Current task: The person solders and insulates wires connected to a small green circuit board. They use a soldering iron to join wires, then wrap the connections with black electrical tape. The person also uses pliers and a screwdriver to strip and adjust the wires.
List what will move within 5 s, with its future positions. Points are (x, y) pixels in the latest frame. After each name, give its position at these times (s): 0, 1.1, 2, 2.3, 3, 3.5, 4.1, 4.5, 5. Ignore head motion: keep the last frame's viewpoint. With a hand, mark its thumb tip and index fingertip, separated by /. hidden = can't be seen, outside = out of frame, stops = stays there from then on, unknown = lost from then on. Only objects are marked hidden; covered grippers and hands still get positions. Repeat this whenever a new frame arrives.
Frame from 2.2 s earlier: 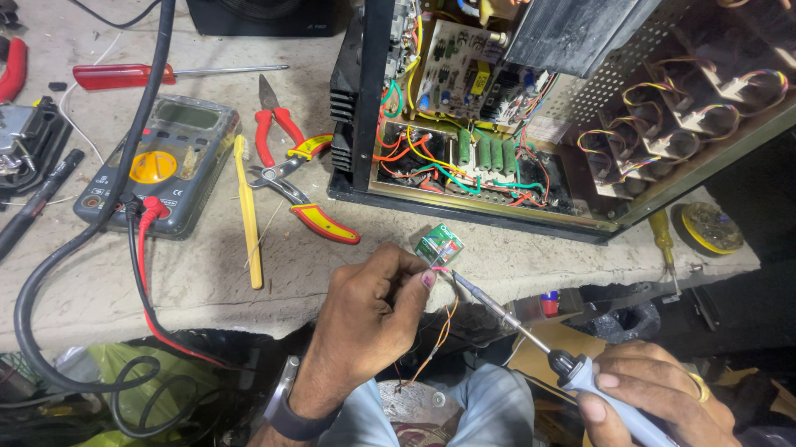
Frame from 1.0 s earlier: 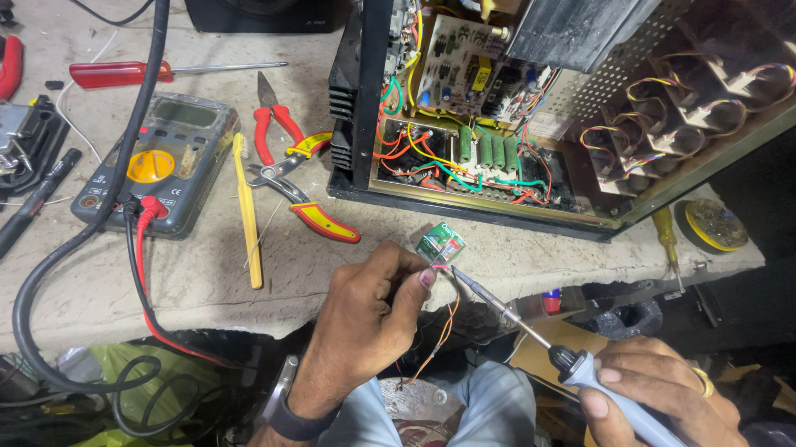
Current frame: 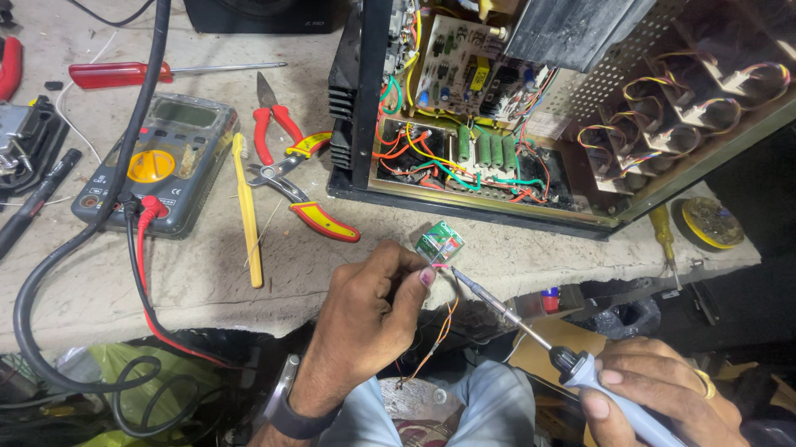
soldering iron with pale blue handle: (576, 368) (725, 416) (722, 323) (685, 297) hidden hidden (710, 342) hidden hidden
black cable with red and orange wires: (440, 266) (450, 265) (454, 268) (461, 276) (384, 426) (368, 404) outside outside outside
left hand: (427, 273)/(422, 272) (433, 270)/(429, 271) (433, 277)/(425, 270) (449, 283)/(439, 264) outside/(367, 435) (342, 438)/(342, 421) outside outside outside
right hand: (589, 378)/(614, 368) (736, 418)/(736, 411) (772, 320)/(765, 329) (712, 294)/(693, 294) (385, 326)/(385, 312) (474, 366)/(452, 375) (525, 420)/(508, 415) (539, 423)/(531, 409) unknown

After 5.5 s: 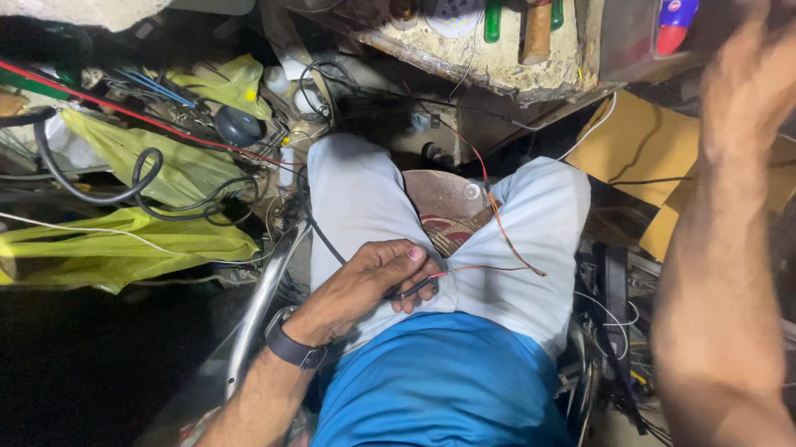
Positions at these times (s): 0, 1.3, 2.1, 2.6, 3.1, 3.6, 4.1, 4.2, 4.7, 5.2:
black cable with red and orange wires: (438, 276) (410, 227) (416, 223) (418, 215) (423, 220) (429, 223) stops
roll of black electrical tape: hidden (455, 252) (461, 239) (435, 235) (433, 241) (433, 250) (430, 256) (428, 253) (429, 238) (432, 225)
left hand: (419, 251)/(435, 277) (430, 244)/(422, 183) (425, 240)/(408, 193) (427, 247)/(417, 205) (421, 238)/(419, 220) (414, 235)/(416, 229) (415, 231)/(416, 236) (416, 229)/(416, 235) (420, 230)/(411, 219) (423, 232)/(418, 221)
right hand: (722, 10)/(741, 9) (464, 284)/(472, 267) (471, 259)/(476, 256) (451, 262)/(459, 260) (443, 265)/(442, 258) (440, 269)/(439, 262) (452, 242)/(463, 233) (453, 240)/(469, 224) (444, 228)/(450, 228) (447, 224)/(453, 219)

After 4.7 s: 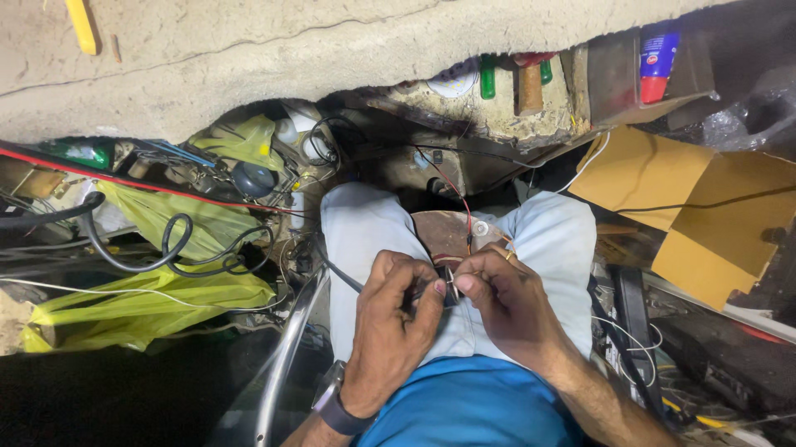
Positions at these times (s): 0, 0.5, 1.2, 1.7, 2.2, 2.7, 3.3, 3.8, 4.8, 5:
black cable with red and orange wires: (449, 281) (450, 278) (458, 286) (438, 274) (434, 280) (445, 288) (455, 285) (449, 283) (450, 270) (447, 263)
roll of black electrical tape: (448, 291) (450, 278) (446, 265) (441, 255) (446, 300) (440, 272) (449, 289) (444, 308) (432, 261) (438, 268)
left hand: (439, 285)/(430, 274) (442, 286)/(437, 276) (449, 297)/(446, 283) (430, 288)/(425, 279) (420, 281)/(418, 293) (426, 291)/(426, 295) (432, 290)/(429, 288) (431, 289)/(431, 286) (427, 281)/(423, 272) (426, 291)/(418, 289)
right hand: (461, 279)/(466, 278) (463, 274)/(469, 269) (451, 259)/(458, 241) (450, 258)/(460, 238) (462, 299)/(454, 285) (444, 303)/(451, 280) (449, 309)/(453, 261) (481, 314)/(456, 292) (438, 290)/(441, 259) (440, 288)/(443, 280)

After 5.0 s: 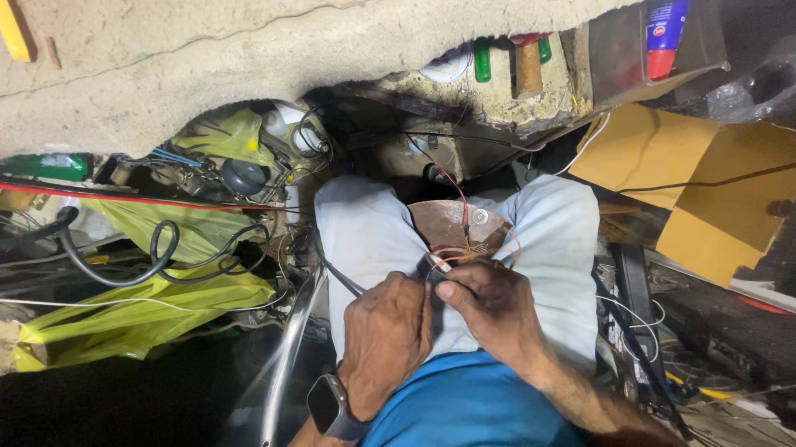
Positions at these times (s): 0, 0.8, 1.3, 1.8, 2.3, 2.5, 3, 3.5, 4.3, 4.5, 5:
black cable with red and orange wires: (448, 262) (446, 291) (462, 282) (457, 283) (453, 282) (460, 284) (457, 281) (457, 270) (457, 291) (426, 323) (435, 282)
roll of black electrical tape: (438, 267) (465, 296) (438, 270) (438, 274) (456, 299) (437, 273) (455, 296) (456, 275) (442, 283) (465, 266) (463, 276)
left hand: (427, 294)/(418, 292) (443, 298)/(447, 299) (448, 298)/(449, 310) (444, 300)/(445, 313) (440, 302)/(440, 317) (445, 301)/(446, 316) (440, 300)/(439, 311) (444, 291)/(431, 276) (453, 318)/(454, 313) (487, 367)/(496, 362) (442, 296)/(439, 286)
right hand: (442, 288)/(444, 278) (520, 285)/(446, 263) (457, 302)/(442, 252) (450, 308)/(442, 252) (462, 326)/(446, 251) (463, 306)/(444, 252) (479, 319)/(453, 258) (457, 306)/(462, 290) (454, 296)/(462, 301) (468, 284)/(468, 290) (464, 313)/(474, 296)

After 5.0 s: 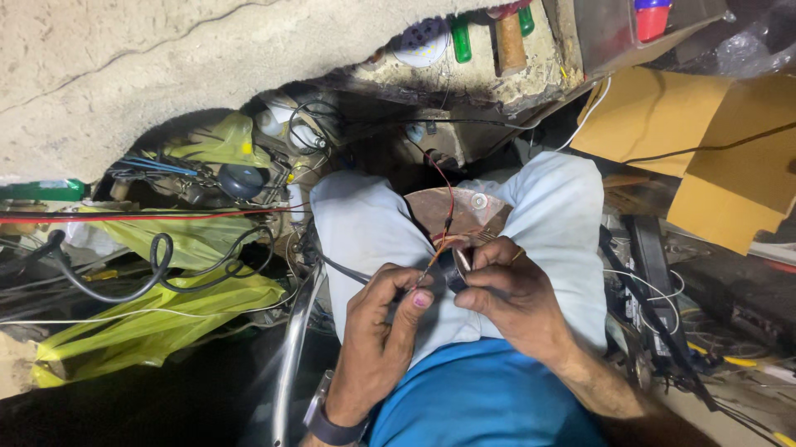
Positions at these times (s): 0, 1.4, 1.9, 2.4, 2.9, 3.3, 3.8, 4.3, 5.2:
black cable with red and orange wires: (420, 278) (435, 286) (430, 270) (434, 272) (439, 275) (439, 275) (442, 280) (452, 287) (442, 279)
roll of black electrical tape: (455, 267) (451, 254) (435, 286) (441, 286) (439, 296) (440, 271) (425, 265) (439, 260) (437, 277)
left hand: (428, 292)/(426, 281) (433, 292)/(410, 251) (416, 285)/(417, 270) (430, 288)/(424, 275) (424, 283)/(424, 281) (429, 289)/(428, 273) (424, 302)/(424, 277) (438, 290)/(433, 282) (423, 286)/(420, 288)
right hand: (458, 305)/(467, 287) (453, 283)/(456, 273) (452, 300)/(447, 302) (443, 308)/(438, 304) (451, 282)/(445, 274) (457, 273)/(454, 277) (437, 300)/(440, 272) (441, 285)/(447, 269) (452, 297)/(442, 252)

